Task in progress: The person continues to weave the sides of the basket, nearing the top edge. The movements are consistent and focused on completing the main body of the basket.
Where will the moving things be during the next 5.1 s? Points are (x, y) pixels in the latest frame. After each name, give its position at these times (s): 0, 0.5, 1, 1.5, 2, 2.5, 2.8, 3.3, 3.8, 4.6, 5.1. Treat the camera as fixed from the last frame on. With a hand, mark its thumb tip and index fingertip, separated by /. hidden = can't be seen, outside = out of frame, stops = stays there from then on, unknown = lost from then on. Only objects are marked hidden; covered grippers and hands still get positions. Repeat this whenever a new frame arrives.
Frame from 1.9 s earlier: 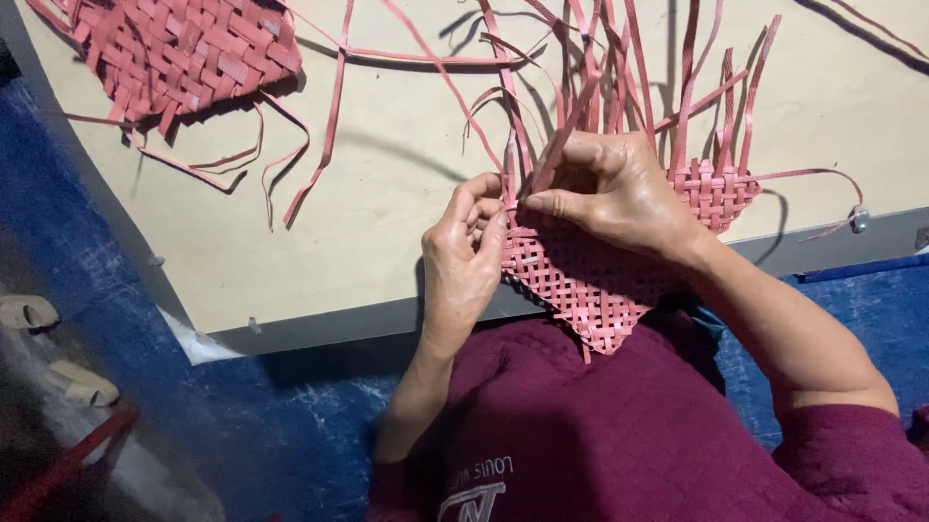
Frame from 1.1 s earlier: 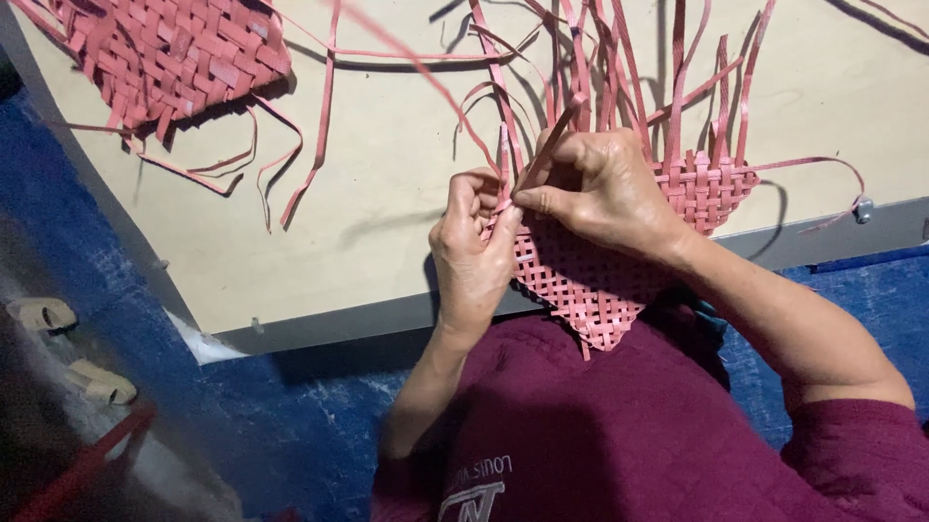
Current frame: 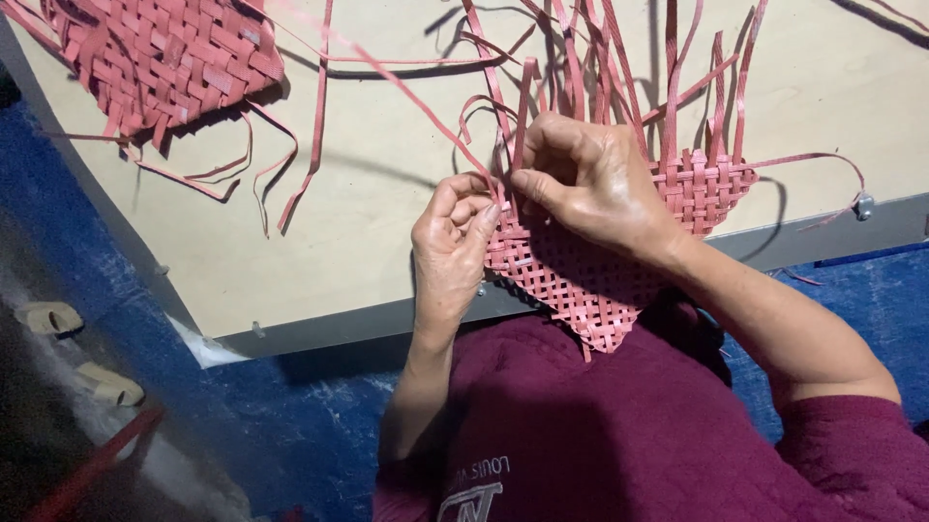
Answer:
left hand: (496, 205)/(489, 179) (493, 208)/(488, 183) (496, 208)/(490, 180) (496, 207)/(489, 182) (498, 206)/(491, 181) (510, 207)/(498, 193) (504, 208)/(503, 202) (479, 202)/(480, 179) (502, 189)/(479, 180) (504, 210)/(470, 154) (507, 204)/(502, 179)
right hand: (509, 179)/(521, 173) (497, 194)/(505, 181) (502, 186)/(510, 176) (522, 172)/(526, 164) (510, 183)/(522, 172) (522, 164)/(512, 152) (526, 201)/(523, 199) (566, 198)/(558, 189) (565, 195)/(557, 194) (562, 201)/(551, 178) (542, 210)/(528, 171)

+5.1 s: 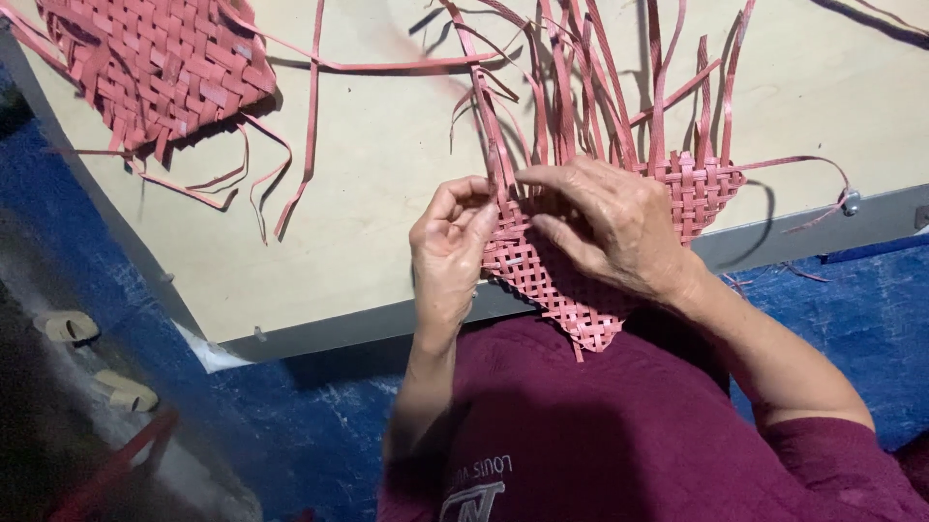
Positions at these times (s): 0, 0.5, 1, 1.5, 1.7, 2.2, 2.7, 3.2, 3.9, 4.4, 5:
left hand: (497, 207)/(492, 183) (486, 194)/(490, 188) (491, 189)/(499, 197) (490, 188)/(492, 196) (493, 190)/(499, 191) (500, 189)/(502, 190) (505, 205)/(495, 193) (495, 212)/(497, 219) (507, 213)/(494, 231) (499, 219)/(504, 217) (532, 245)/(504, 220)
right hand: (530, 212)/(515, 174) (545, 207)/(512, 192) (546, 207)/(510, 198) (548, 206)/(513, 200) (546, 208)/(511, 202) (547, 210)/(513, 203) (548, 235)/(524, 216) (523, 249)/(519, 189) (512, 216)/(508, 203) (544, 211)/(541, 212) (559, 217)/(560, 217)

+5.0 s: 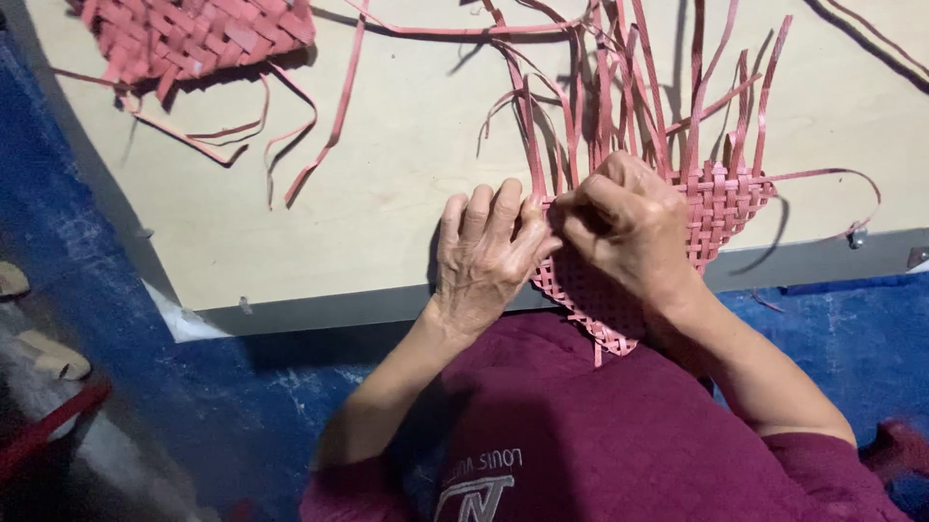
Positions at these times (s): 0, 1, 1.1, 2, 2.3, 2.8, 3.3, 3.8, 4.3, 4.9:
pink woven basket piece with long unwoven strips: (624, 246) (631, 248) (631, 248) (627, 256) (623, 257) (615, 261) stops
left hand: (560, 232)/(534, 203) (536, 212)/(530, 187) (539, 214)/(533, 190) (533, 216)/(533, 200) (530, 210)/(534, 213) (531, 218)/(534, 220) (531, 217)/(530, 222) (536, 220)/(531, 213) (531, 219)/(536, 204) (530, 208)/(529, 223)
right hand: (582, 209)/(585, 208) (571, 180)/(564, 140) (564, 182)/(558, 138) (547, 200)/(558, 197) (578, 225)/(579, 222) (591, 219)/(605, 214) (606, 238)/(600, 184) (648, 229)/(637, 199) (754, 210)/outside (593, 245)/(595, 243)

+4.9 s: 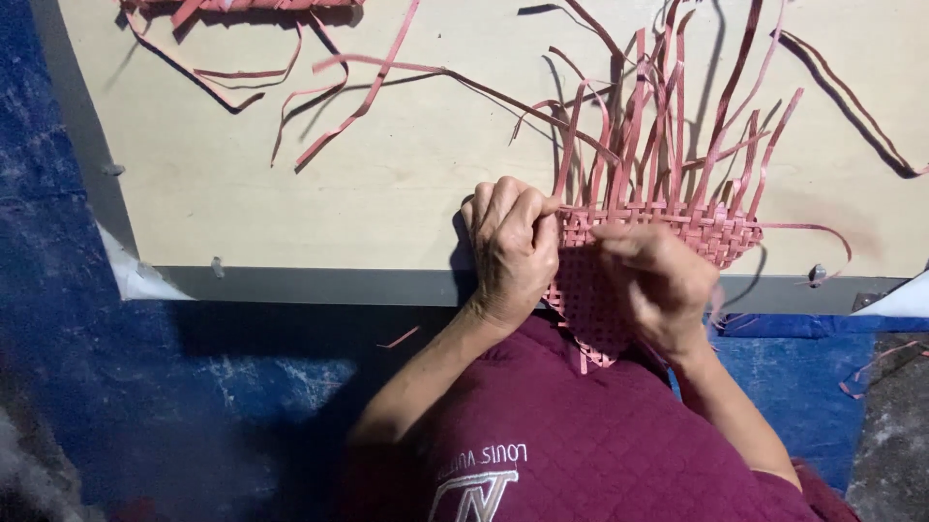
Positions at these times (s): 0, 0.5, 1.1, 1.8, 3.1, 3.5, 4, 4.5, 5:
pink woven basket piece with long unwoven strips: (618, 267) (626, 261) (619, 252) (621, 250) (629, 262) (641, 256) stops
left hand: (551, 206)/(550, 219) (554, 218)/(568, 193) (552, 215)/(555, 199) (551, 209)/(557, 198) (585, 223)/(599, 192) (582, 194)/(595, 191) (584, 195)/(592, 199) (590, 193)/(600, 192) (592, 195)/(603, 194)
right hand: (602, 250)/(605, 249) (591, 268)/(587, 260) (600, 196)/(593, 197) (596, 211)/(588, 206) (632, 218)/(635, 187) (691, 296)/(676, 283) (669, 201)/(659, 182) (630, 174)/(632, 155) (634, 181)/(628, 168)

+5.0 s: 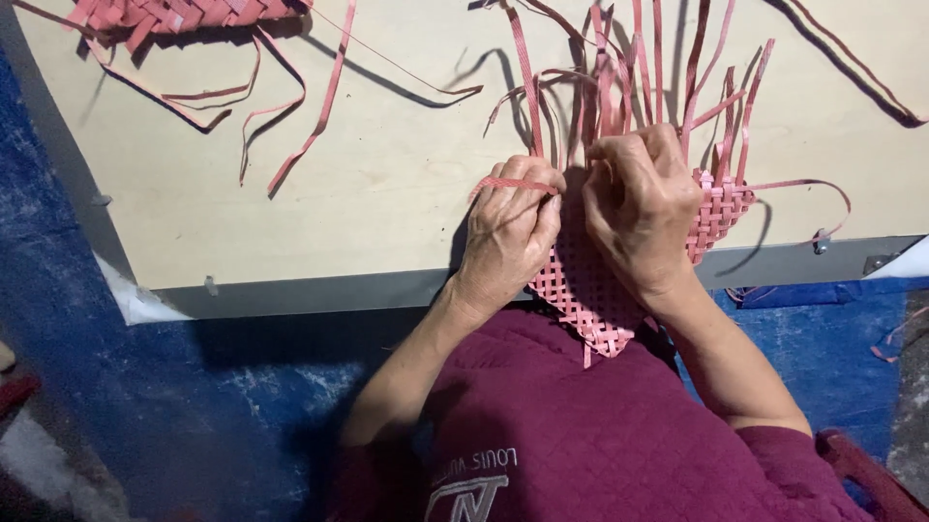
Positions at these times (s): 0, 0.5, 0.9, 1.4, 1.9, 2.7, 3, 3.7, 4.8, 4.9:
pink woven basket piece with long unwoven strips: (615, 248) (612, 248) (611, 254) (597, 258) (598, 258) (608, 256) (608, 251) (603, 242) (615, 251) (614, 252)
left hand: (556, 194)/(565, 192) (552, 193)/(560, 195) (556, 197)/(562, 197) (544, 199)/(553, 202) (549, 195)/(559, 191) (561, 220)/(560, 224) (560, 206)/(564, 195) (548, 200)/(559, 202) (528, 191)/(515, 197) (544, 204)/(516, 201)
right hand: (605, 172)/(595, 161) (599, 168)/(582, 133) (576, 142)/(604, 135) (587, 142)/(603, 144) (613, 209)/(616, 201) (605, 187)/(595, 189) (595, 203)/(590, 191) (582, 203)/(578, 199) (592, 197)/(593, 197) (594, 199)/(597, 197)

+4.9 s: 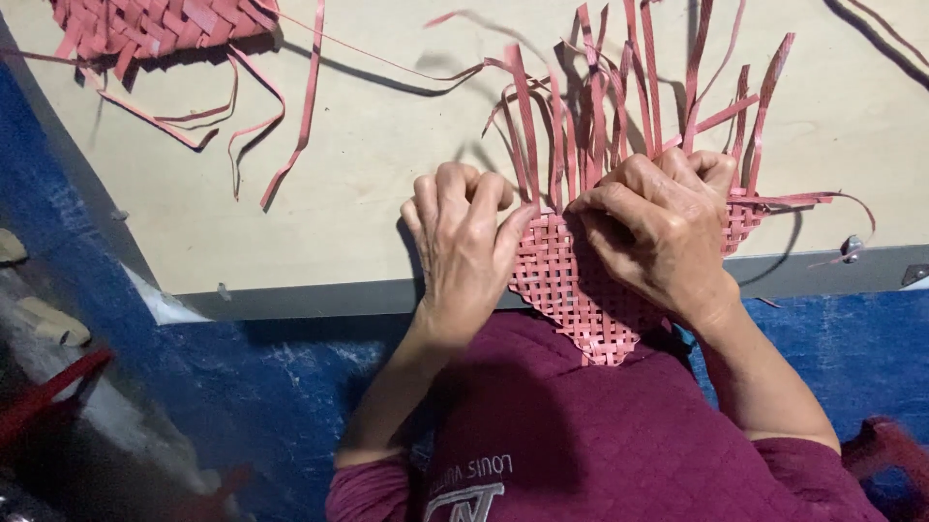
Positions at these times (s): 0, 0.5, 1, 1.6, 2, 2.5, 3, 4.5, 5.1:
left hand: (535, 209)/(503, 209) (515, 221)/(529, 192) (595, 223)/(594, 188) (611, 227)/(595, 218) (574, 202)/(579, 200) (566, 199)/(571, 187) (569, 208)/(573, 185) (597, 226)/(583, 194) (578, 210)/(602, 182)
right hand: (588, 205)/(589, 205) (577, 210)/(595, 204) (649, 278)/(646, 271) (604, 330)/(598, 312) (625, 196)/(608, 190) (621, 149)/(609, 148) (621, 152)/(632, 159) (629, 257)/(638, 244) (636, 210)/(631, 203)

